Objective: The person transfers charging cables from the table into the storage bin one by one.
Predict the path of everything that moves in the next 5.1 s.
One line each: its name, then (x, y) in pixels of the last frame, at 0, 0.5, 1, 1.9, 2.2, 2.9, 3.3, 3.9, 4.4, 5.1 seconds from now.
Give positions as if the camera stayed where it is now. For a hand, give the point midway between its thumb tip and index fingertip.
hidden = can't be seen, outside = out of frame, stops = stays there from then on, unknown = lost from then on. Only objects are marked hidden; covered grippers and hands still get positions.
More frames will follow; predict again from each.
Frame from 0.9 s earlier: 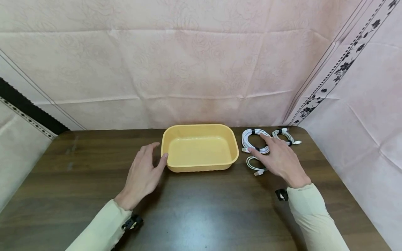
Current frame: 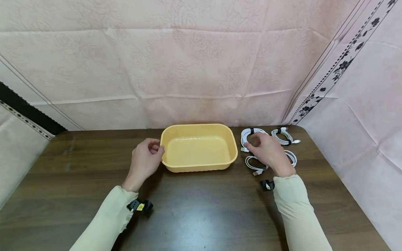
right hand: (247, 141) (245, 140) (250, 145) (258, 153) (258, 154) (258, 158) stops

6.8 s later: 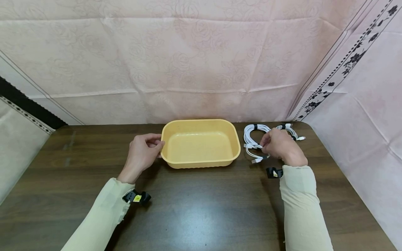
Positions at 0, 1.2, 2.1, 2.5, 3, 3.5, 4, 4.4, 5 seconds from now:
small coiled white USB cable: (257, 153) (255, 146) (253, 143) (252, 141) (251, 139) (249, 138) (248, 137) (246, 137) (243, 136)
right hand: (261, 148) (260, 143) (258, 141) (257, 140) (256, 138) (255, 136) (253, 135) (250, 135) (248, 134)

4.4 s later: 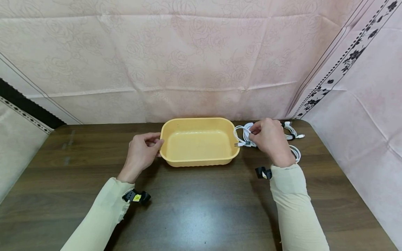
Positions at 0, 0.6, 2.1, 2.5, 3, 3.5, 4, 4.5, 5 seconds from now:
small coiled white USB cable: (245, 135) (242, 134) (237, 133) (234, 133) (231, 135) (229, 136) (226, 138) (223, 140) (222, 143)
right hand: (249, 133) (247, 132) (242, 130) (239, 130) (235, 132) (232, 133) (231, 134) (227, 136) (225, 137)

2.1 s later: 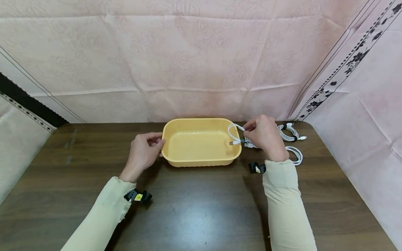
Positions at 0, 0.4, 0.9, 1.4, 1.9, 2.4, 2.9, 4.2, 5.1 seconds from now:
small coiled white USB cable: (239, 134) (236, 134) (233, 136) (230, 137) (228, 139) (225, 141) (223, 144) (220, 150) (220, 152)
right hand: (244, 130) (241, 131) (237, 132) (234, 134) (233, 134) (229, 136) (227, 138) (224, 145) (227, 147)

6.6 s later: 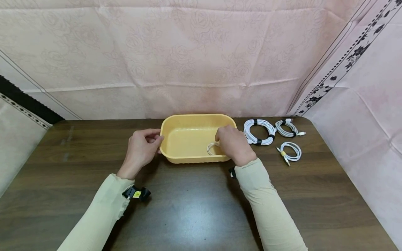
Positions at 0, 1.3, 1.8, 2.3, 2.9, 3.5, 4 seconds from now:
right hand: (223, 144) (219, 146) (219, 143) (220, 139) (223, 140) (229, 138) (235, 136)

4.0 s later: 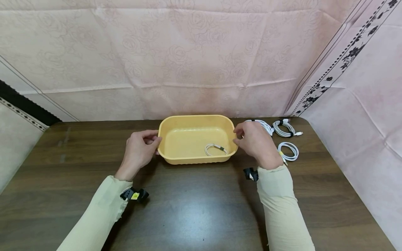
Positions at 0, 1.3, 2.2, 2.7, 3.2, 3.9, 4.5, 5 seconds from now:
right hand: (233, 136) (245, 136) (254, 135) (257, 136) (261, 136) (265, 139) (267, 142) (270, 142)

